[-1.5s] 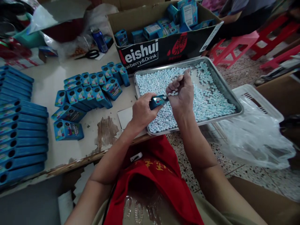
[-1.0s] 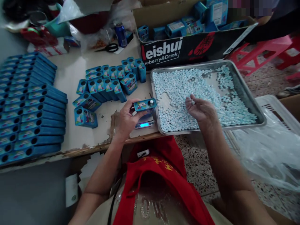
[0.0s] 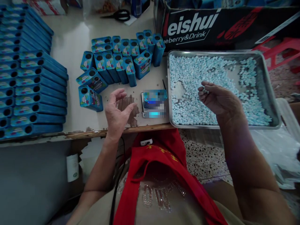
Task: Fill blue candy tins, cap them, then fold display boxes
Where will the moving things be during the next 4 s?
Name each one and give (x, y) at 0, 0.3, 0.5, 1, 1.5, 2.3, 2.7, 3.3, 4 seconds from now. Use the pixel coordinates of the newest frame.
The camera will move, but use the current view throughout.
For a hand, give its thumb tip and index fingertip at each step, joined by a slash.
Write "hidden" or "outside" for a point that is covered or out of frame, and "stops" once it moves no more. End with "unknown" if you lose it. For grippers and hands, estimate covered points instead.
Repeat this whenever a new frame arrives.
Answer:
blue candy tin: (155, 97) (155, 97) (155, 97) (162, 94) (192, 83) (153, 95) stops
handful of pale blue candies: (204, 91) (201, 90) (198, 90) (192, 92) (187, 93) (182, 91) hidden hidden hidden
left hand: (135, 104)/(125, 92) (140, 108)/(129, 95) (142, 107)/(133, 95) (158, 98)/(160, 90) (185, 83)/(195, 82) (153, 101)/(146, 93) (130, 105)/(123, 96) (121, 108)/(117, 102) (146, 105)/(137, 91)
right hand: (202, 88)/(202, 84) (199, 86)/(200, 84) (196, 91)/(197, 83) (188, 86)/(190, 86) (192, 84)/(190, 84) (178, 82)/(178, 86) (178, 88)/(176, 86) (165, 86)/(166, 84) (158, 92)/(157, 91)

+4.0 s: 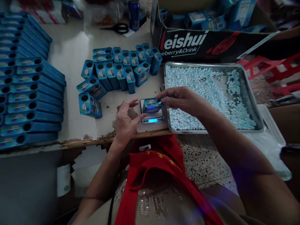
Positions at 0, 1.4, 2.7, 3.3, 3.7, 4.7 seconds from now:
blue candy tin: (152, 104) (42, 60) stops
blue candy tin: (90, 105) (151, 102) (154, 105) stops
left hand: (148, 112)/(139, 99) (64, 62)/(44, 59) (125, 114)/(121, 100) (150, 115)/(143, 97) (144, 117)/(137, 99) (133, 117)/(128, 103)
right hand: (160, 100)/(159, 99) (155, 105)/(155, 106) (197, 96)/(195, 100) (179, 99)/(179, 103) (175, 103)/(178, 99) (170, 92)/(169, 89)

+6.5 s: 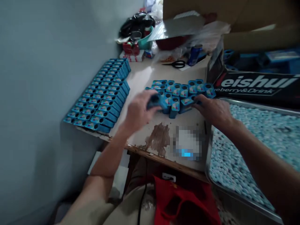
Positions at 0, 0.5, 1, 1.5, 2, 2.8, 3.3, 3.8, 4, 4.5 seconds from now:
blue candy tin: (157, 102) (127, 72) (129, 76) (133, 81) stops
blue candy tin: (189, 103) (196, 107) (195, 135) stops
left hand: (159, 106)/(157, 93) (131, 74)/(129, 67) unknown
right hand: (192, 104)/(194, 101) (203, 106)/(203, 110) (200, 140)/(198, 139) (239, 141)/(250, 128) (267, 147)/(247, 147) (277, 107)/(231, 122) (265, 106)/(225, 119) (237, 110)/(218, 126) (245, 108)/(228, 124) (251, 139)/(251, 139)

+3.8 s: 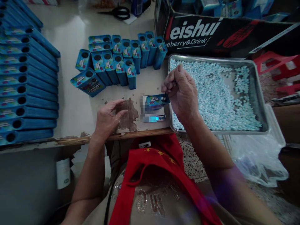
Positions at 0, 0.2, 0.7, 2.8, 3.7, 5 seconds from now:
blue candy tin: (157, 101) (157, 101) (157, 101) (30, 30) (34, 27) (34, 27)
blue candy tin: (130, 73) (130, 73) (130, 73) (154, 93) (154, 100) (172, 92)
left hand: (128, 111)/(125, 102) (128, 110)/(126, 102) (130, 111)/(128, 101) (52, 36)/(36, 27) (100, 110)/(93, 98) (169, 90)/(181, 86)
right hand: (184, 55)/(171, 83) (190, 53)/(178, 78) (193, 90)/(193, 91) (157, 92)/(158, 95) (180, 116)/(180, 106) (196, 77)/(184, 87)

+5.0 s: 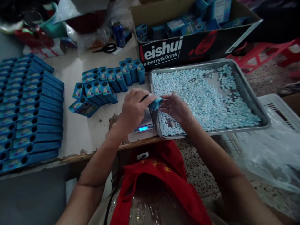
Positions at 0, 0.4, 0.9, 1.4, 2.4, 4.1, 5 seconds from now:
blue candy tin: (154, 103) (161, 94) (158, 95) (142, 101) (140, 114) (34, 56) hidden
blue candy tin: (109, 92) (109, 92) (109, 92) (109, 92) (109, 92) (109, 96) (140, 113)
left hand: (147, 103)/(156, 98) (161, 95)/(169, 94) (157, 102)/(166, 102) (141, 106)/(137, 98) (107, 126)/(98, 120) (39, 61)/(24, 48) unknown
right hand: (173, 87)/(164, 97) (173, 93)/(167, 94) (169, 91)/(166, 95) (165, 99)/(167, 96) unknown

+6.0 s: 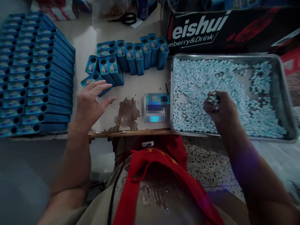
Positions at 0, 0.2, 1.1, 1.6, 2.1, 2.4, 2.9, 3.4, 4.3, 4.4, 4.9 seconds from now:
blue candy tin: (157, 101) (157, 101) (196, 92) (177, 90) (153, 100) (148, 102) stops
handful of pale blue candies: (213, 101) (216, 97) (229, 83) hidden hidden hidden hidden hidden hidden hidden hidden
left hand: (118, 98)/(112, 86) (131, 102)/(128, 90) (191, 102)/(191, 87) (173, 99)/(167, 87) (155, 109)/(148, 96) (135, 108)/(129, 99) (128, 109)/(122, 101) (134, 112)/(130, 103) (135, 113)/(133, 104) (136, 112)/(134, 104) (142, 108)/(137, 99)
right hand: (211, 92)/(203, 103) (217, 87)/(204, 96) (280, 39)/(227, 74) (246, 65)/(233, 81) (185, 93)/(187, 95) (169, 96)/(172, 93) (161, 93)/(168, 96) (165, 96)/(166, 91) (165, 98)/(163, 92) (165, 95)/(165, 91) (159, 99)/(148, 96)

